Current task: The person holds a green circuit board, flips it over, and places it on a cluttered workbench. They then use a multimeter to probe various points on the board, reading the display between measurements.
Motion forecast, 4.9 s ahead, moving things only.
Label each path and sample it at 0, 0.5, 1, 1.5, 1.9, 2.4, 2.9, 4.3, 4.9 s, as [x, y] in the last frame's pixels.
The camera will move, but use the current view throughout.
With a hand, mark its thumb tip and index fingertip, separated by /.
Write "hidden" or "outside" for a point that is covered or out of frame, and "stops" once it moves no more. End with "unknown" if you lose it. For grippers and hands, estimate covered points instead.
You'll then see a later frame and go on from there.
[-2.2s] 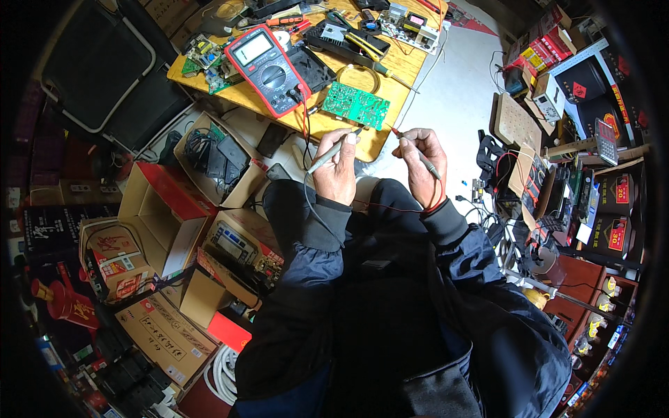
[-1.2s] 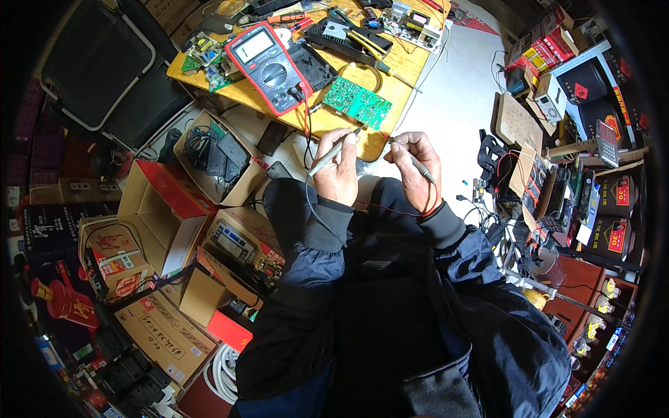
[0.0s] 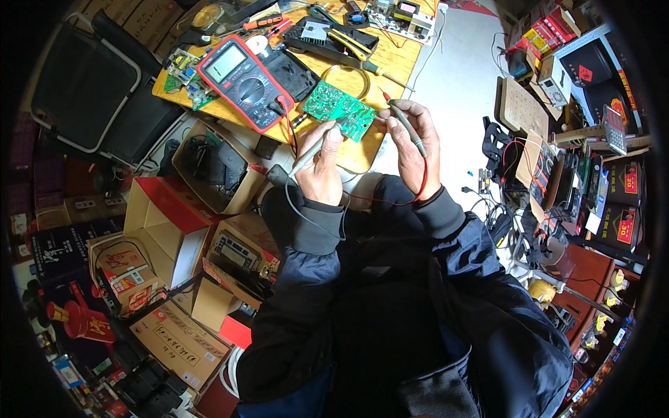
green circuit board: [340, 111] [334, 117] [331, 125] [340, 121] stops
grey multimeter probe with black lead: [309, 155] [292, 164] [289, 170] [302, 165] stops
grey multimeter probe with red tip and lead: [406, 124] [398, 138] [391, 156] [408, 158] [415, 168] [412, 174] [409, 171] [411, 169] [414, 165]
left hand: [331, 133]/[329, 121] [310, 142]/[318, 131] [307, 150]/[315, 138] [332, 149]/[334, 140] [335, 148]/[335, 140] stops
right hand: [393, 121]/[394, 103] [382, 134]/[384, 115] [374, 152]/[376, 132] [391, 153]/[393, 134] [399, 164]/[400, 151] [394, 168]/[393, 161] [389, 165]/[389, 158] [391, 162]/[389, 154] [392, 160]/[389, 154]

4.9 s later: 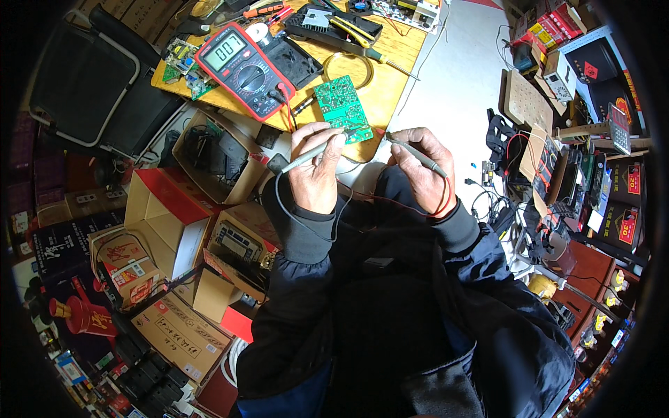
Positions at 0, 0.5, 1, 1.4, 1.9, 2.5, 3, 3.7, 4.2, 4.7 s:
grey multimeter probe with red tip and lead: [418, 155] [422, 150] [428, 145] stops
right hand: [396, 149]/[393, 143] [398, 146]/[395, 140] stops

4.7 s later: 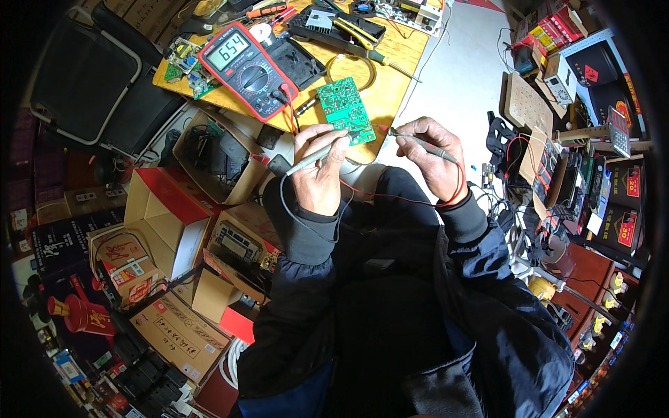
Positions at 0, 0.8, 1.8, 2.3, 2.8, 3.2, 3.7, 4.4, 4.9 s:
grey multimeter probe with black lead: [312, 158] [312, 159] [293, 162] [293, 163] [299, 161] [312, 159] stops

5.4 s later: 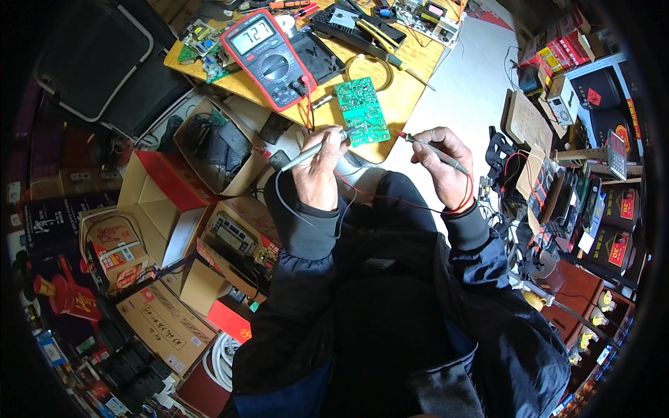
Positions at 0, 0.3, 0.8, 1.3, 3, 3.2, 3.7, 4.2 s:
grey multimeter probe with black lead: [306, 155] [307, 153] [315, 150] [317, 153] [325, 156] [326, 155] [330, 155] [331, 156]
grey multimeter probe with red tip and lead: [439, 155] [442, 156] [430, 146] [431, 143] [439, 160] [439, 160] stops
left hand: [334, 138]/[339, 129] [328, 135]/[340, 127] [336, 134]/[346, 126] [341, 136]/[351, 129] [349, 138]/[354, 129] [349, 138]/[353, 129] [353, 138]/[356, 128] [355, 138]/[357, 129]
right hand: [417, 148]/[416, 142] [423, 147]/[420, 139] [412, 140]/[411, 121] [411, 137]/[412, 117] [423, 144]/[424, 137] [419, 149]/[424, 143] [416, 154]/[419, 150] [415, 153]/[417, 150]

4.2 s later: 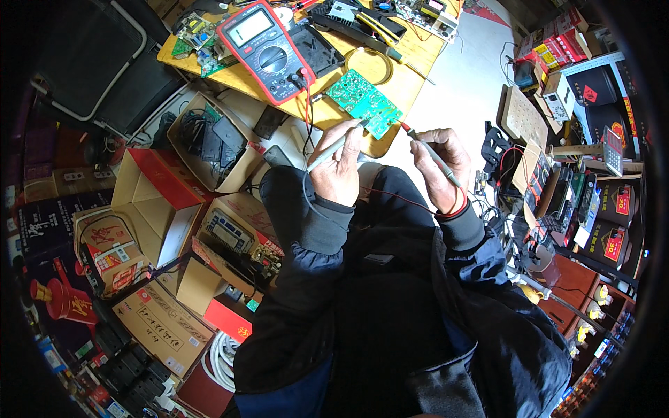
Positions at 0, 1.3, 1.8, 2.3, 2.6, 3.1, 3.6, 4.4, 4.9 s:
grey multimeter probe with black lead: [330, 150] [339, 144] stops
right hand: [416, 148]/[418, 144] [410, 146]/[411, 144] [405, 143]/[405, 140] stops

